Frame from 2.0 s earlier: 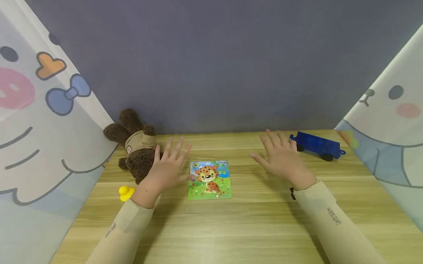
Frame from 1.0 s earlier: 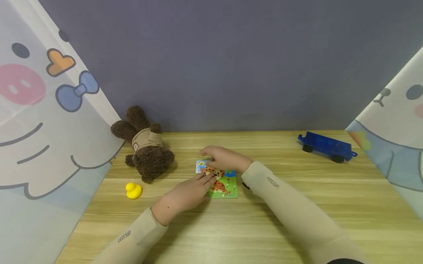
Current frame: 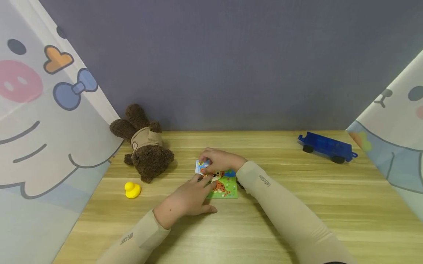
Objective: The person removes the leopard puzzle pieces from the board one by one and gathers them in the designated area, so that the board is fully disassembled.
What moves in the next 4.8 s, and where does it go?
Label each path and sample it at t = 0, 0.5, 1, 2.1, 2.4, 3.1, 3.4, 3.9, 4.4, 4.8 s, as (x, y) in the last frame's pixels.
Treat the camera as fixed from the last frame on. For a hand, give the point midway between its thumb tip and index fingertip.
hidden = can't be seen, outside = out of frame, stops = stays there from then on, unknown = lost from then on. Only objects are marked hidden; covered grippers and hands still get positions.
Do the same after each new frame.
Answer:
sky and leopard ear corner puzzle piece: (202, 164) (202, 163) (203, 161) (203, 164) (204, 163) (232, 155) (244, 160) (246, 165) stops
right hand: (198, 170) (199, 171) (199, 170) (199, 163) (202, 159) (231, 148) (242, 154) (243, 161) (243, 161) (241, 156)

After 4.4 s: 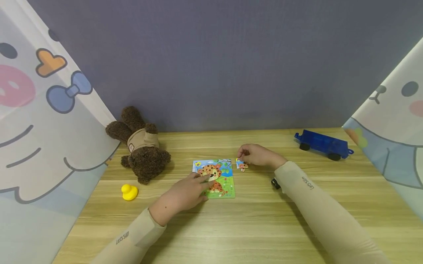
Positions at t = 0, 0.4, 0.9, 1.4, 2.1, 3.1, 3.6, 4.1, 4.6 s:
right hand: (240, 160) (237, 156) (221, 150) (207, 159) (205, 169) (205, 171) (205, 170) (205, 169) (205, 166)

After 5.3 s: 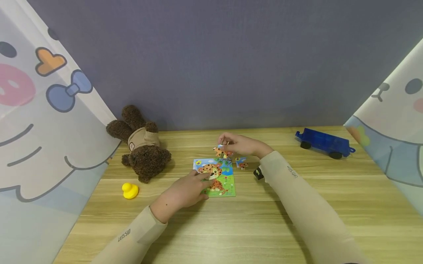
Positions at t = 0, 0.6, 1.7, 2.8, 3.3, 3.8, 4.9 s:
leopard forehead puzzle piece: (223, 152) (249, 149) (257, 160) (256, 163) stops
right hand: (219, 148) (248, 144) (254, 157) (255, 160) (249, 148) (232, 149) (220, 167)

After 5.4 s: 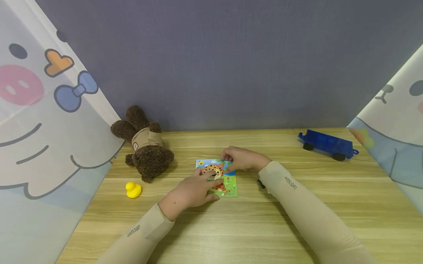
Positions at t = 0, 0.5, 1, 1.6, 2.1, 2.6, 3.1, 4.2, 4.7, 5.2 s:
blue and green corner puzzle piece: (227, 165) (227, 164) (228, 165) (227, 164) (226, 163) (240, 157) (267, 156) (274, 165) stops
right hand: (222, 169) (222, 168) (221, 167) (222, 163) (222, 160) (238, 151) (267, 151) (273, 160) (274, 161) (269, 154)

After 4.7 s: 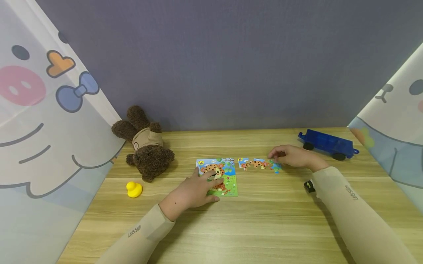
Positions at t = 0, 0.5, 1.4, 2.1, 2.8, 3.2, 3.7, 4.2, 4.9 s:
left hand: (221, 193) (222, 193) (211, 190) (212, 199) stops
right hand: (274, 161) (269, 154) (223, 153) (202, 168) (203, 177) (202, 178) (201, 177) stops

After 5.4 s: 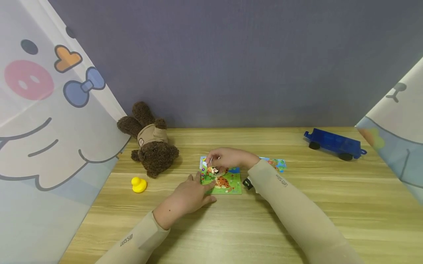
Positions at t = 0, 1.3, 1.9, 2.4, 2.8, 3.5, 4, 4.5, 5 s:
leopard cheek and grass puzzle piece: (211, 169) (254, 175) (252, 175) stops
right hand: (208, 167) (254, 173) (252, 174) (250, 167) (244, 160) (224, 161) (217, 168) (216, 174) (215, 176)

